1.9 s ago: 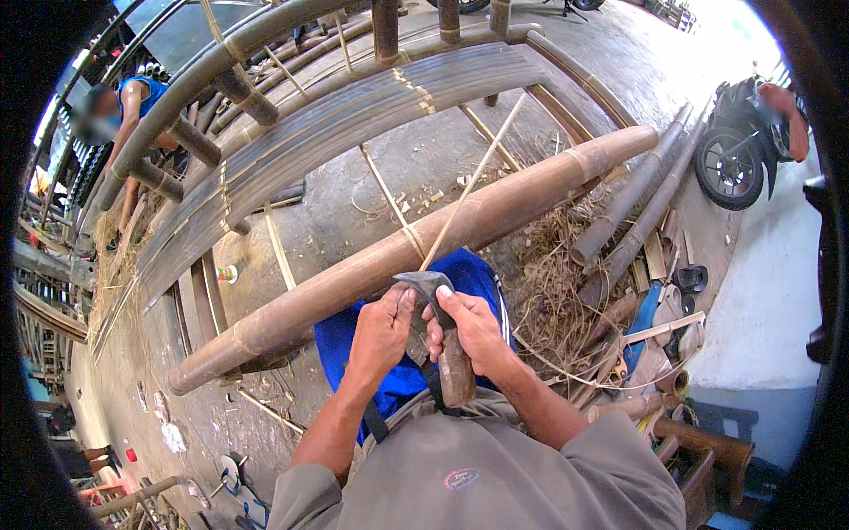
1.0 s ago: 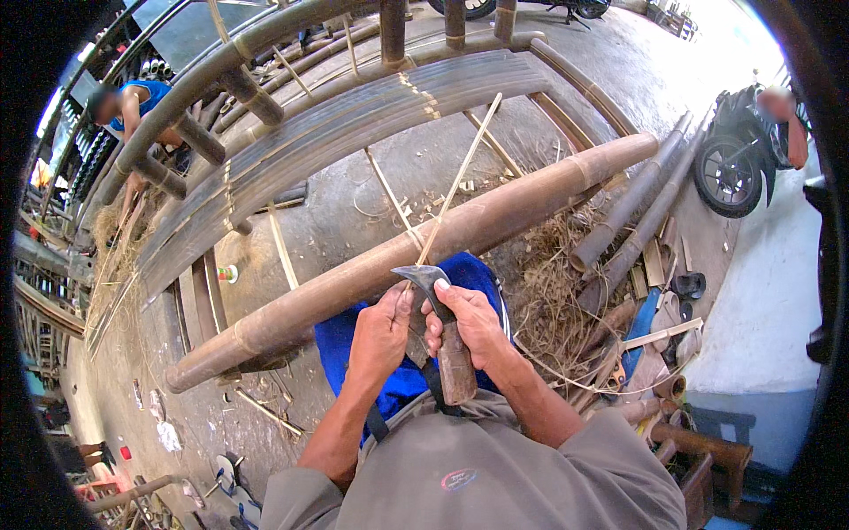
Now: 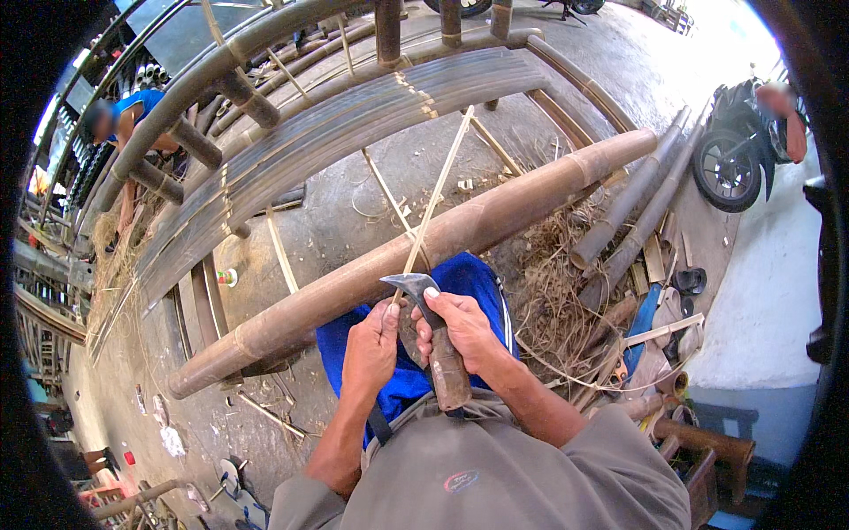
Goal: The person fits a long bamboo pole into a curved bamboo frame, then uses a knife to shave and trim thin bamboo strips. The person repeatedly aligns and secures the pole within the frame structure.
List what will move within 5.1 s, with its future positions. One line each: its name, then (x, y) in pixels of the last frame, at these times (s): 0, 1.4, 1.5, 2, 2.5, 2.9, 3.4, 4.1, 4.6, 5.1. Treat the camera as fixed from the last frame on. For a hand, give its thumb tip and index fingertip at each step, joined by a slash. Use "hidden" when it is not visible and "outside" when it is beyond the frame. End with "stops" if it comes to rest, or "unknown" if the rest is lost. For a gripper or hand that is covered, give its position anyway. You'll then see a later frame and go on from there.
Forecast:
curved knife with wooden handle: (440, 337) (456, 296) (464, 277) (496, 264) (439, 338) (437, 330) (477, 261) (448, 299) (439, 331) (437, 351)
long thin bamboo strip: (427, 216) (416, 262) (417, 266) (407, 276) (426, 228) (423, 219) (423, 254) (412, 271) (418, 244) (428, 223)
left hand: (394, 307)/(400, 304) (382, 353)/(388, 351) (380, 356)/(386, 354) (373, 359)/(371, 359) (392, 317)/(387, 300) (386, 312)/(384, 297) (389, 333)/(387, 316) (385, 324)/(388, 314) (381, 326)/(378, 304) (392, 306)/(399, 297)
right hand: (431, 287)/(421, 313) (453, 241)/(438, 267) (461, 229)/(443, 254) (505, 212)/(483, 235) (426, 293)/(416, 321) (425, 284)/(412, 312) (483, 201)/(460, 229) (444, 252)/(426, 264) (430, 283)/(416, 302) (421, 300)/(410, 325)

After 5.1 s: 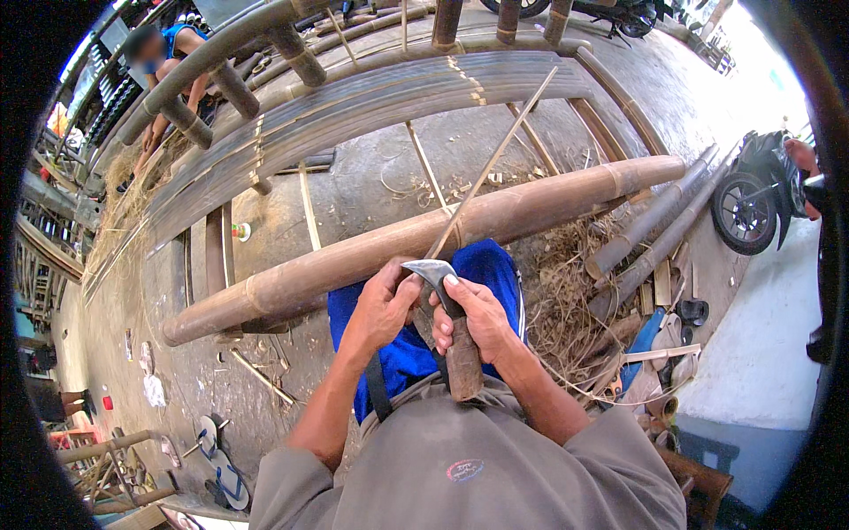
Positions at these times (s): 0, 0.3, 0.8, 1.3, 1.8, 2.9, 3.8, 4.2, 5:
curved knife with wooden handle: (458, 329) (470, 326) (465, 330) (462, 320) (591, 225) (481, 289) (539, 262) (635, 191) hidden
long thin bamboo strip: (467, 201) (474, 196) (478, 192) (481, 183) (480, 240) (472, 186) (472, 234) (496, 246) (458, 251)
left hand: (419, 277)/(425, 271) (426, 273)/(436, 260) (434, 274)/(445, 264) (442, 265)/(441, 271) (432, 295)/(430, 313) (423, 275)/(418, 265) (419, 318)/(415, 309) (430, 336)/(425, 327) (406, 329)/(399, 325)
right hand: (451, 275)/(435, 299) (467, 272)/(447, 296) (460, 273)/(443, 297) (471, 257)/(448, 279) (622, 173)/(595, 184) (482, 234)/(460, 262) (544, 203)/(521, 231) (657, 157)/(638, 161) (519, 272)/(535, 255)

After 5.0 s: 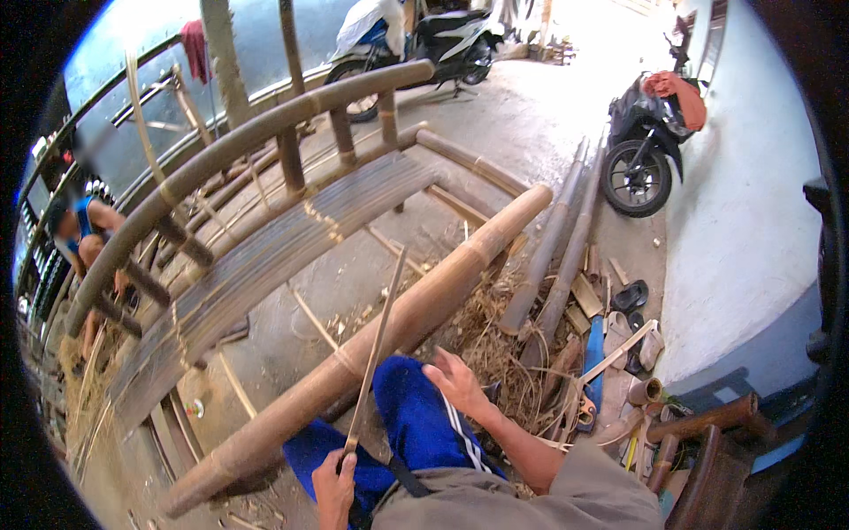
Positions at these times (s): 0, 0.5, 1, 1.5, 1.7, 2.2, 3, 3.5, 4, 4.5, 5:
long thin bamboo strip: (369, 378) (379, 416) (368, 433) (369, 477) (356, 466) (319, 398) (331, 384) (319, 384) (349, 355) (378, 310) (383, 300)
left hand: (353, 457)/(349, 455) (366, 455)/(360, 456) (354, 461)/(344, 455) outside (282, 521)/outside (257, 422)/(254, 439) (269, 412)/(269, 429) (251, 415)/(255, 427) (241, 417)/(244, 434) (284, 379)/(278, 392) (254, 374)/(258, 401)
right hand: (429, 372)/(440, 349) (390, 382)/(398, 402) (373, 393)/(379, 382) (401, 359)/(422, 359) (467, 286)/(484, 292) (557, 222)/(560, 224) (585, 185)/(584, 179) (542, 184)/(544, 175) (495, 210)/(507, 218) (456, 218)/(466, 222) (453, 213)/(464, 221)

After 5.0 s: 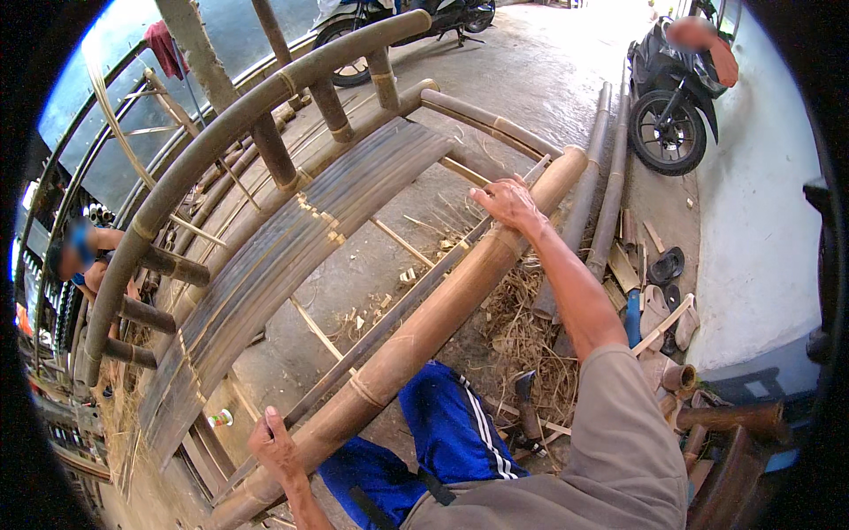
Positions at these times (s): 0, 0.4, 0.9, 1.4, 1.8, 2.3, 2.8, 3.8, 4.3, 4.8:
long thin bamboo strip: (398, 310) (398, 316) (398, 317) (415, 309) (431, 299) (438, 295) stops
left hand: (268, 409)/(278, 432) (280, 411)/(287, 426) (358, 426)/(308, 388) (393, 418)/(339, 364) (425, 383)/(384, 329) (427, 391)/(385, 329) (427, 390)/(383, 327) (427, 380)/(384, 325) stops
right hand: (473, 191)/(486, 197) (473, 195)/(491, 202) (513, 180)/(519, 188) (520, 180)/(526, 189) (527, 175)/(531, 180) (534, 174)/(530, 181) (535, 170)/(537, 181) (534, 169)/(536, 180) (528, 171)/(532, 177) (529, 170)/(537, 182)

